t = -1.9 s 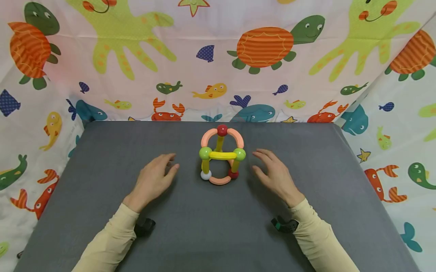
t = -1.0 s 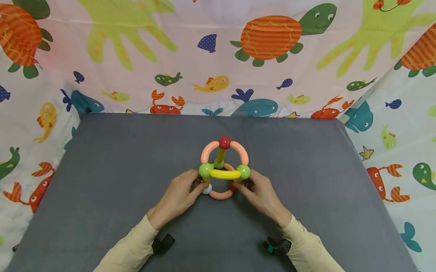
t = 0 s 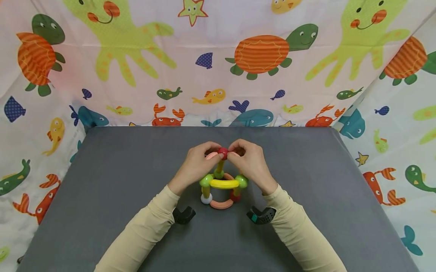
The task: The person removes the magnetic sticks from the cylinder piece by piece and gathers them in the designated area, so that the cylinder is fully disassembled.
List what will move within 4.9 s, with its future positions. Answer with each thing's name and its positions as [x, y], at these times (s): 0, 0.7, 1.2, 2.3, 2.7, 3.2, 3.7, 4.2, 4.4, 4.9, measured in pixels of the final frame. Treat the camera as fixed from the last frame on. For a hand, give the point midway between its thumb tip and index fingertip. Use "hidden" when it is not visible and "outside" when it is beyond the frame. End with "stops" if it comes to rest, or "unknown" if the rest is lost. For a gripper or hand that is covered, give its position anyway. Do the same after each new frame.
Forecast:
magnetic stick cylinder frame: [222, 185] [222, 185] [221, 182] [221, 179] stops
pink curved magnetic stick: [234, 166] [227, 176] hidden [230, 191] [226, 190] [224, 191] [271, 187] [270, 185] [271, 183] [271, 179]
pink curved magnetic stick: [211, 156] [211, 156] [205, 158] [228, 149] stops
red magnetic ball: [223, 153] [223, 153] [220, 151] [242, 161] stops
yellow straight magnetic stick: [220, 166] [220, 166] [220, 163] [236, 171] stops
yellow curved magnetic stick: [224, 184] [224, 184] [223, 182] [209, 169] stops
left hand: [224, 152] [220, 150] [200, 178] [205, 173] [219, 187] [216, 187] [214, 187] [212, 185] [209, 191] [217, 197]
right hand: [231, 153] [235, 170] [239, 173] [235, 191] [225, 192] [225, 189] [270, 175] [267, 169] [254, 171] [233, 180]

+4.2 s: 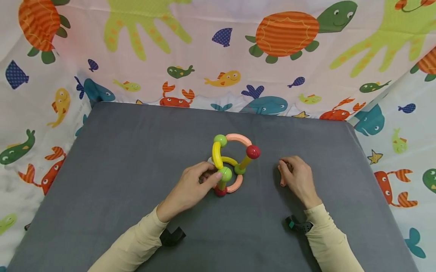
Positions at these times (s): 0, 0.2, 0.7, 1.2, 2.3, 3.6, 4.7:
pink curved magnetic stick: [282, 178] [284, 177] [290, 174] stops
pink curved magnetic stick: [239, 138] [239, 137] [241, 139] [253, 145] hidden hidden [252, 145]
red magnetic ball: [253, 152] [253, 151] [254, 153] [255, 165] hidden hidden [254, 165]
yellow straight magnetic stick: [245, 162] [246, 162] [246, 163] [246, 172] stops
yellow curved magnetic stick: [217, 156] [217, 155] [217, 155] [221, 141] [221, 144] [219, 143] [222, 139]
left hand: [221, 174] [218, 180] [224, 187] [217, 174] [222, 160] stops
right hand: [278, 161] [265, 162] [242, 170] [253, 171] [225, 147] [218, 150] [258, 144]

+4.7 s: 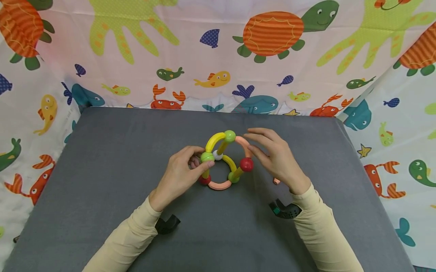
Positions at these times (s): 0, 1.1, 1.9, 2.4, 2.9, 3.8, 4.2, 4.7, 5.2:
pink curved magnetic stick: [244, 144] [247, 146] [241, 159] [241, 154] [241, 152] [240, 156] [239, 161] [239, 164] [242, 161]
red magnetic ball: [247, 164] [247, 164] [225, 173] [224, 172] [221, 172] [221, 173] [222, 173] [224, 175] [212, 171]
yellow straight magnetic stick: [238, 172] [239, 172] [221, 181] hidden hidden hidden [220, 181] hidden hidden
yellow curved magnetic stick: [213, 140] [214, 140] [219, 133] [220, 134] [220, 134] [220, 134] [220, 134] [221, 136] [227, 130]
left hand: [211, 159] [209, 173] [197, 160] [229, 172] [227, 173] [227, 173] [216, 176] [225, 184] [214, 181]
right hand: [249, 143] [236, 176] [241, 170] [231, 171] [234, 169] [236, 169] [248, 147] [227, 155] [230, 156]

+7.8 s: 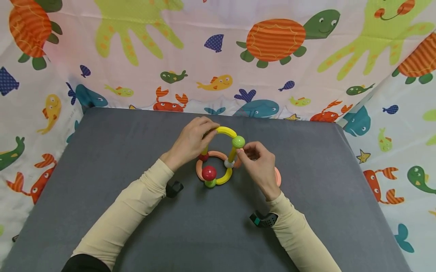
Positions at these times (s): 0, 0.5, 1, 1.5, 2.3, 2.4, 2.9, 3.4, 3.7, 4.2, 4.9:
pink curved magnetic stick: [238, 161] [244, 165] [266, 179] [269, 184] [269, 180] stops
red magnetic ball: [209, 173] [209, 173] [209, 173] [209, 173] [210, 174] [213, 172] [231, 160] [235, 159] [234, 158] [234, 156] [249, 151]
yellow curved magnetic stick: [227, 131] [227, 131] [227, 131] [227, 131] [225, 130] [225, 130] [217, 126] [213, 124] stops
left hand: [221, 131] [221, 131] [220, 130] [220, 130] [219, 130] [219, 130] [213, 131] [209, 129] stops
right hand: [242, 150] [245, 150] [262, 166] [260, 165] [208, 180] [209, 180] [223, 168] [225, 166] [228, 164] [231, 158] [244, 153]

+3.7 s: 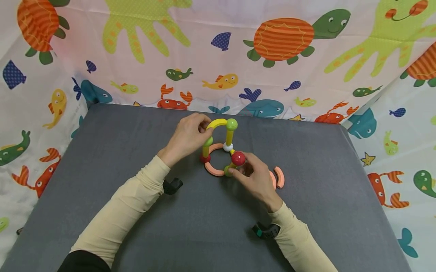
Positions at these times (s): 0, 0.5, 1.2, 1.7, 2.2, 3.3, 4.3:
red magnetic ball: [238, 158] [239, 156] [254, 151] [262, 175] hidden hidden [263, 175]
yellow straight magnetic stick: [232, 166] [232, 166] [232, 166] [232, 166] [233, 164] [245, 158] hidden
right hand: [232, 164] [235, 157] [249, 153] [263, 174] [235, 165] [244, 160] [293, 157]

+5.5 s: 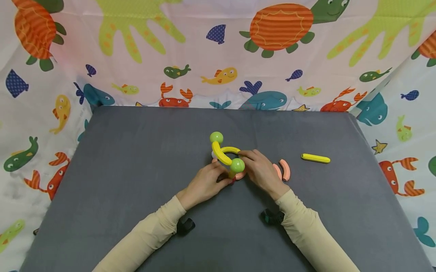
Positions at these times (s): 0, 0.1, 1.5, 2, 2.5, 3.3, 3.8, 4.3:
yellow curved magnetic stick: [220, 155] [221, 156] [219, 156] [220, 155] [222, 155] [223, 161] [225, 162] [228, 163]
left hand: [232, 179] [233, 179] [219, 136] [219, 136] [220, 136] [218, 133] stops
right hand: [242, 163] [241, 163] [219, 155] [220, 153] [221, 153] [223, 160] [226, 161] [234, 150]

